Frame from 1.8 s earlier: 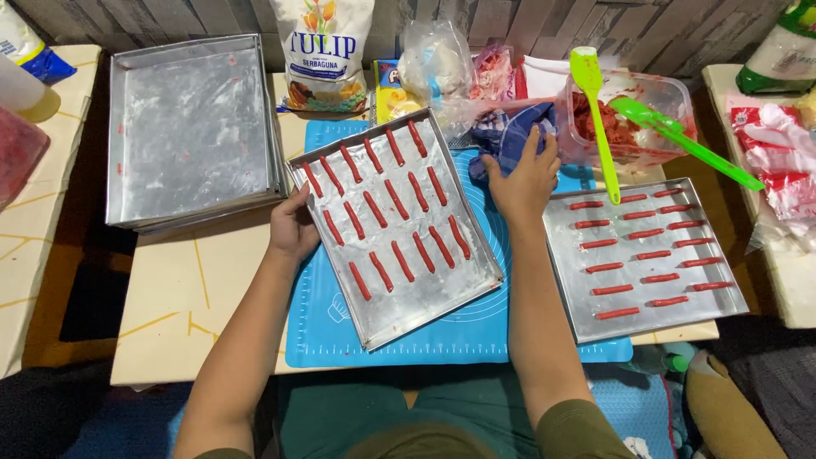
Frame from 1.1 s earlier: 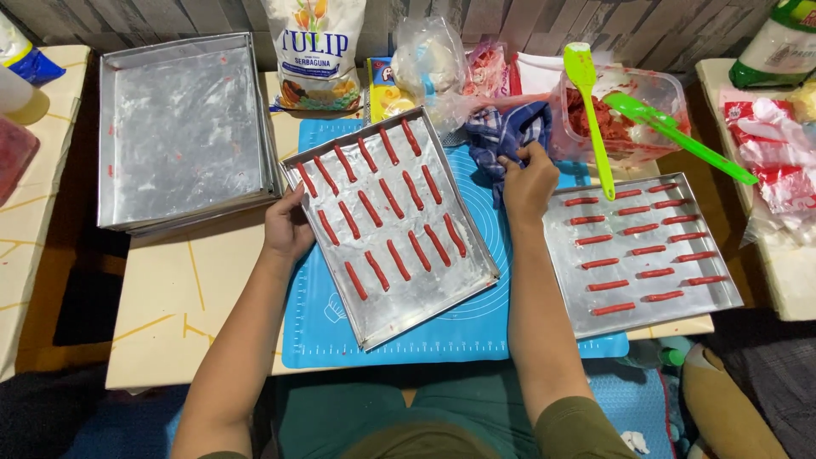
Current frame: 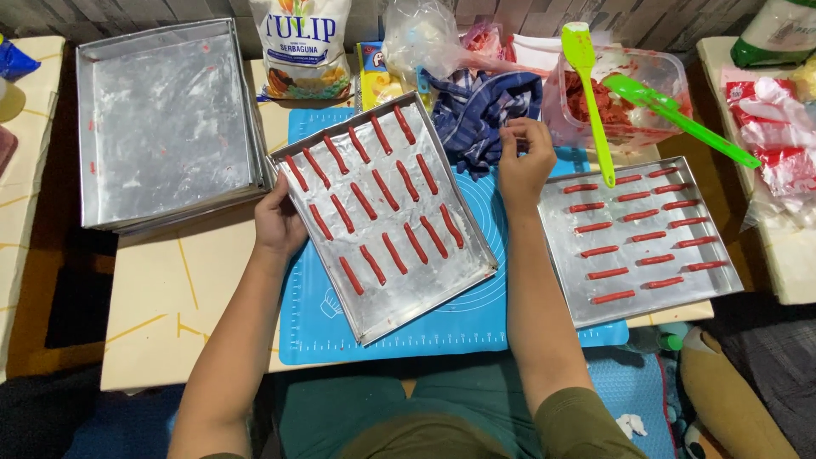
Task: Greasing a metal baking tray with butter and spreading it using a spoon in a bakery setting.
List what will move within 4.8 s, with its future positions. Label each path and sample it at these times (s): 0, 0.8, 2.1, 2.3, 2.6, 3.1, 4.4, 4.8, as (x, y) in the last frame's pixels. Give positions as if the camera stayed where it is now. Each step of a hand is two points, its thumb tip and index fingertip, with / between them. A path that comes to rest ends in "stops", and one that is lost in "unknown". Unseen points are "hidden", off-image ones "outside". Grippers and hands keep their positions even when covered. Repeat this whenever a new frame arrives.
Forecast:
metal baking tray with red dough sticks: (383, 217) (380, 212) (695, 358) (738, 351) (699, 321) (644, 284) (637, 265) (637, 266)
metal baking tray with red dough sticks: (636, 240) (636, 240) (636, 240) (636, 240) (633, 219) (579, 224) (562, 218) (544, 220)
left hand: (279, 177)/(297, 163) (272, 178)/(292, 160) (463, 249)/(487, 236) (542, 254)/(564, 250) (560, 255)/(560, 258) (541, 268)/(536, 269) (523, 247)/(535, 235) (523, 260)/(520, 215)
right hand: (503, 123)/(504, 135) (450, 164)/(444, 155) outside outside (807, 376)/outside (743, 322)/(760, 308) (718, 306)/(745, 290) (768, 311)/(809, 301)

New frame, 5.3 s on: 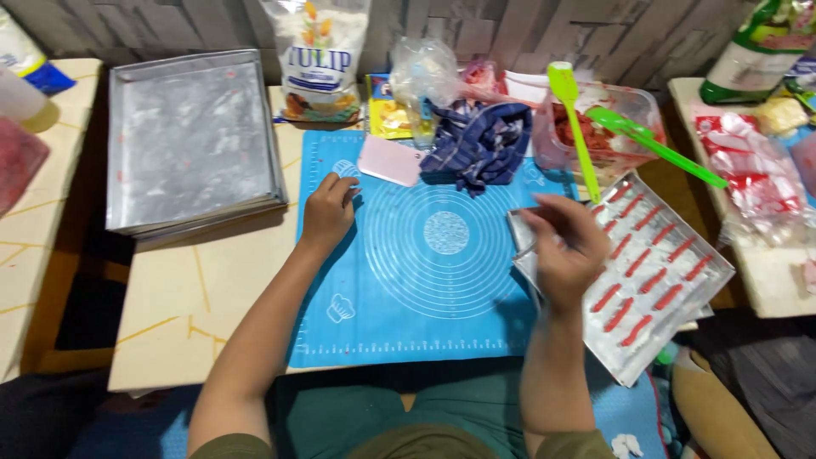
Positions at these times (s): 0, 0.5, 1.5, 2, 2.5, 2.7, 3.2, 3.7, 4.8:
blue plaid cloth: (478, 143) (478, 143) (478, 143) (480, 137) (505, 131) (512, 132) (518, 140) (521, 136) (482, 126)
left hand: (355, 185)/(355, 185) (349, 186)/(335, 166) (346, 191)/(339, 197) (342, 190)/(340, 191) (345, 191)/(345, 190) (353, 191)/(353, 191) (458, 118)/(470, 99) (440, 123)/(441, 119) (356, 196)/(354, 191)
right hand: (523, 212)/(540, 199) (419, 159)/(416, 146) (429, 170)/(430, 165) (464, 177)/(470, 154) (496, 159)/(505, 153) (503, 163)/(514, 158) (510, 162)/(543, 156) (514, 154)/(545, 150) (373, 200)/(378, 181)

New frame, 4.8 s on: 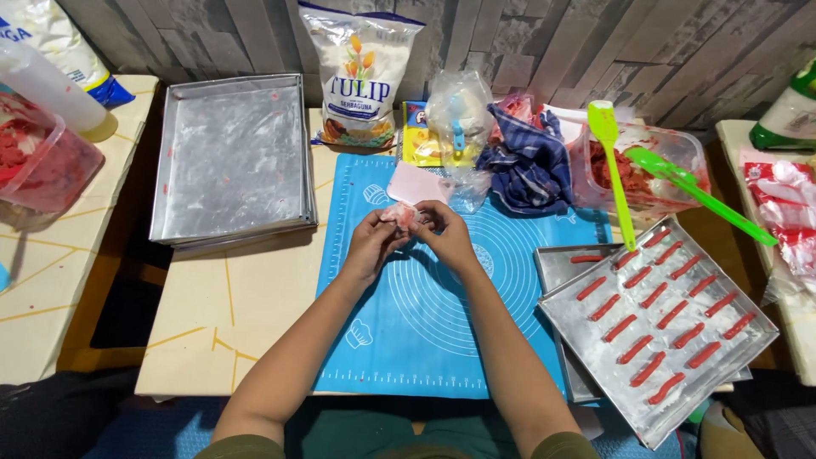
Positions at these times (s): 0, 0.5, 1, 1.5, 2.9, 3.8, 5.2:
pink plastic dough scraper: (417, 185) (417, 185) (417, 185) (417, 185) (417, 185) (417, 185) (436, 188)
crumpled red-stained tissue: (403, 217) (407, 213) (419, 222) (443, 207) (403, 212) (412, 222) (515, 182)
left hand: (392, 222)/(390, 217) (387, 217)/(385, 214) (407, 225)/(405, 221) (384, 227)/(386, 211) (395, 226)/(395, 208) (408, 229)/(406, 209) (437, 180)/(440, 168)
right hand: (409, 226)/(414, 208) (421, 217)/(429, 215) (421, 216)/(430, 213) (453, 207)/(455, 199) (415, 224)/(408, 216) (420, 223)/(418, 210) (512, 188)/(522, 175)

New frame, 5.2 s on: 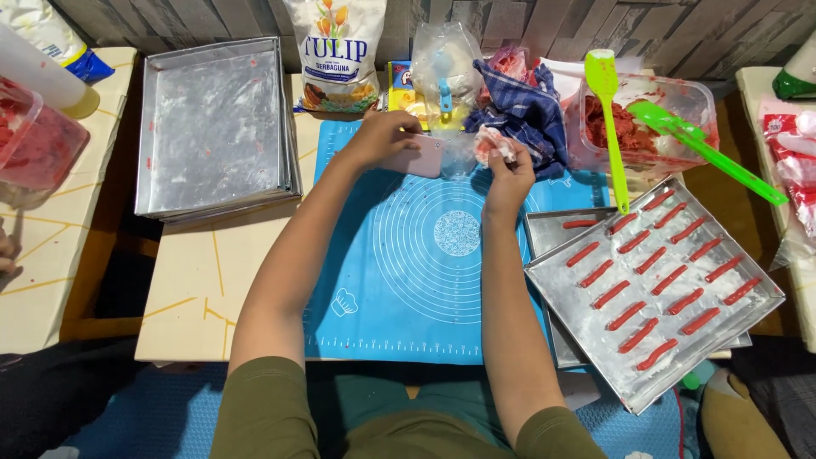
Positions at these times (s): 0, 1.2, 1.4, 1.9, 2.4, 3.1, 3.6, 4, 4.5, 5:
pink plastic dough scraper: (416, 156) (425, 190) (396, 140) (340, 122) (363, 147) (398, 176) (418, 190) (422, 196) stops
crumpled red-stained tissue: (495, 145) (500, 148) (497, 150) (492, 150) (493, 151) (492, 149) (484, 150) (483, 153) (460, 180) (453, 184)
left hand: (416, 147)/(418, 134) (423, 176)/(430, 174) (381, 130)/(387, 125) (325, 123)/(324, 116) (354, 141)/(347, 140) (388, 173)/(384, 165) (409, 185)/(399, 183) (414, 187)/(406, 188) stops
right hand: (492, 152)/(501, 138) (505, 149)/(509, 144) (502, 149)/(507, 144) (500, 158)/(500, 139) (497, 150)/(500, 148) (497, 149)/(500, 148) (492, 149)/(495, 146) (490, 159)/(492, 144) (448, 222)/(452, 190) (436, 212)/(444, 193)

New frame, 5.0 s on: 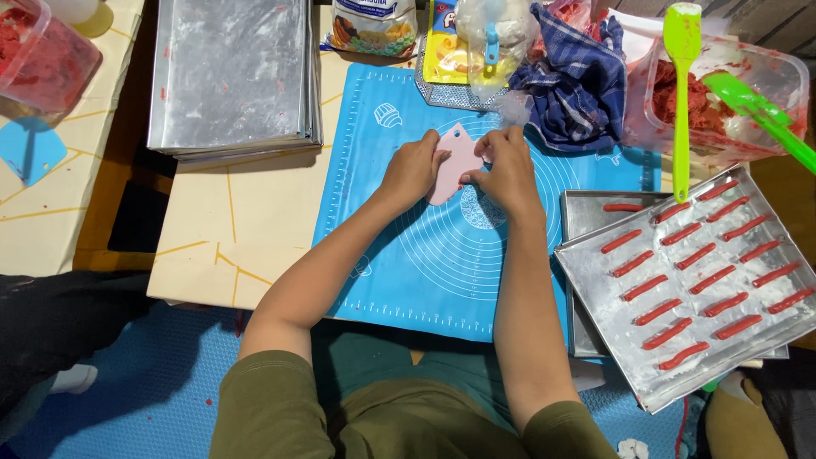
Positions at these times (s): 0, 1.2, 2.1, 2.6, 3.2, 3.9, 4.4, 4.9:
pink plastic dough scraper: (455, 163) (454, 164) (453, 164) (452, 164) (445, 161) (437, 22) (447, 7) outside
left hand: (445, 151)/(435, 149) (443, 153)/(432, 150) (443, 153)/(431, 150) (443, 152)/(430, 152) (433, 144)/(427, 148) (428, 6)/outside (437, 5)/(440, 4) outside
right hand: (465, 178)/(477, 159) (450, 189)/(468, 156) (463, 200)/(469, 159) (454, 190)/(465, 155) (477, 147)/(488, 143) (478, 148)/(490, 149) stops

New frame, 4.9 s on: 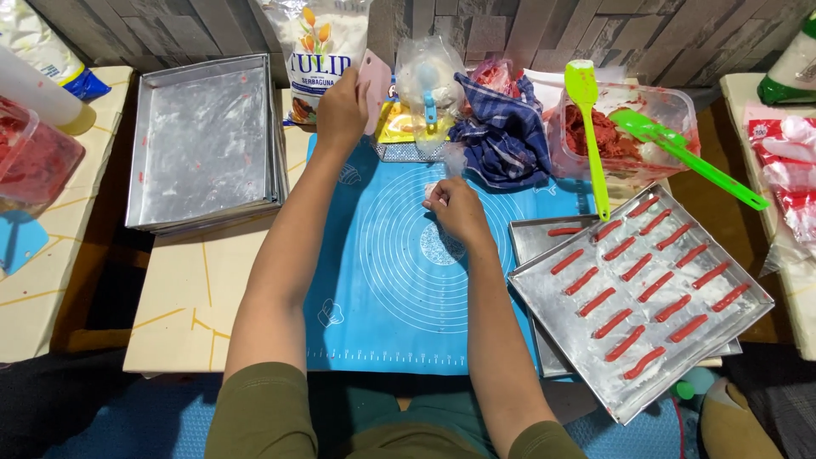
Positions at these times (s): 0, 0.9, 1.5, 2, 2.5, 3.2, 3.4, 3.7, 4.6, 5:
pink plastic dough scraper: (372, 89) (327, 104) (335, 105) (325, 101) (318, 100) (317, 102) (320, 101) (319, 101) (323, 95) (396, 159)
crumpled red-stained tissue: (433, 196) (441, 194) (441, 194) (441, 194) (441, 194) (441, 194) (441, 194) (441, 194) (441, 194) (452, 196)
left hand: (363, 84)/(358, 82) (320, 115)/(303, 98) (326, 116)/(313, 97) (316, 116)/(301, 98) (314, 118)/(298, 100) (314, 119)/(297, 102) (315, 118)/(300, 100) (315, 118)/(298, 100) (304, 103)/(307, 89) (383, 160)/(383, 148)
right hand: (427, 206)/(437, 208) (373, 169)/(370, 128) (396, 151)/(384, 106) (386, 147)/(376, 117) (390, 156)/(374, 139) (396, 157)/(384, 149) (394, 152)/(383, 148) (381, 152)/(354, 118) (424, 144)/(414, 142) (460, 202)/(444, 193)

